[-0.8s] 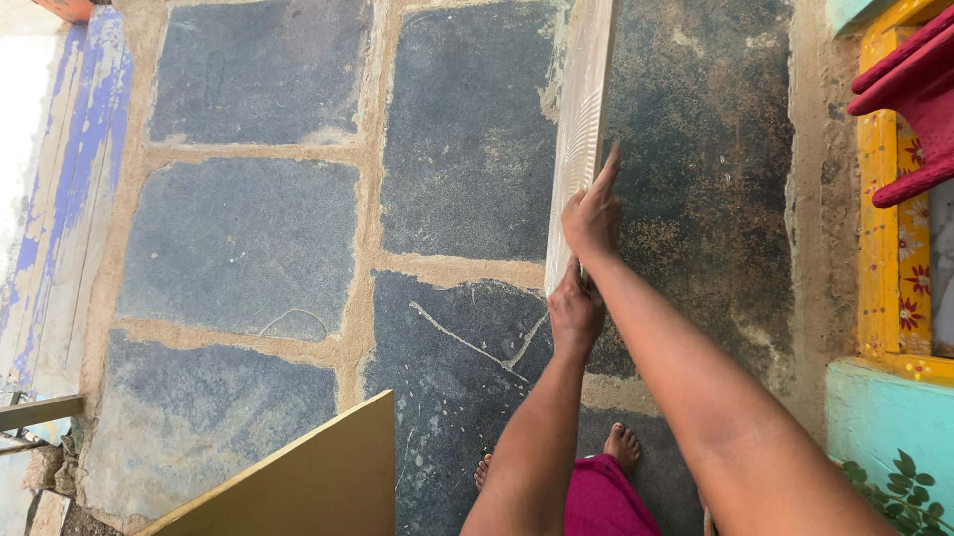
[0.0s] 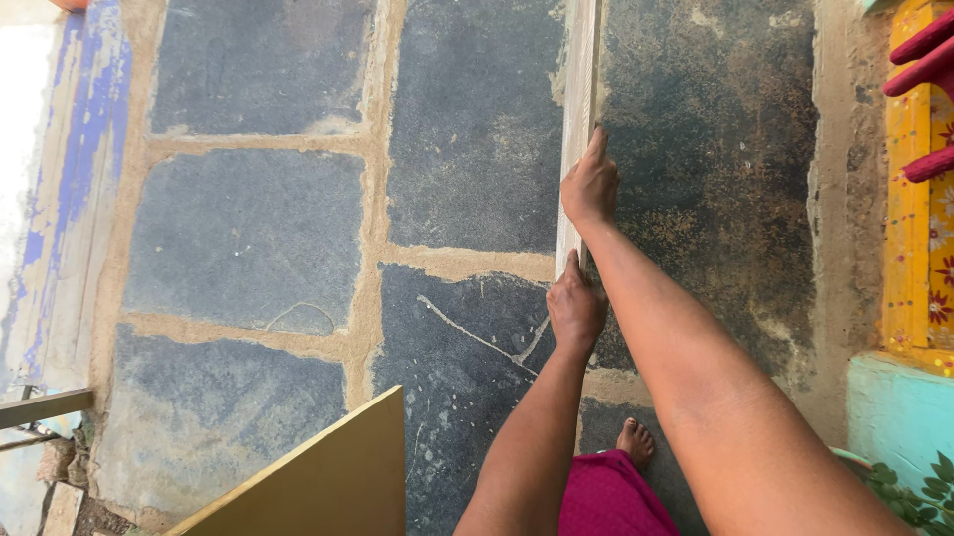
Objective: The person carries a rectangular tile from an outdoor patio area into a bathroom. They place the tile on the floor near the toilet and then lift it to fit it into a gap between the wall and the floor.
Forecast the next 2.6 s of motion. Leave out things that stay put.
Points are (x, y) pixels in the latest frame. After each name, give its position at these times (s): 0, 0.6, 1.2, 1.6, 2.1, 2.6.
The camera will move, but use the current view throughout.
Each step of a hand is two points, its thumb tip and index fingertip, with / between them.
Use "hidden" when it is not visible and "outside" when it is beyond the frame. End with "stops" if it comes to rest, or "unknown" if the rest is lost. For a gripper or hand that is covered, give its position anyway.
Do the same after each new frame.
long beige rectangular tile: (577, 127) (578, 116) (579, 111) (579, 107) (584, 100) (597, 102)
left hand: (594, 276)/(570, 250) (605, 246)/(592, 247) (601, 217)/(590, 219) (597, 208)/(589, 212) (604, 208)/(594, 215) (622, 210)/(608, 210)
right hand: (584, 156)/(600, 124) (584, 186)/(605, 148) (583, 156)/(600, 123) (582, 150)/(602, 113) (582, 151)/(608, 114) (599, 175)/(624, 145)

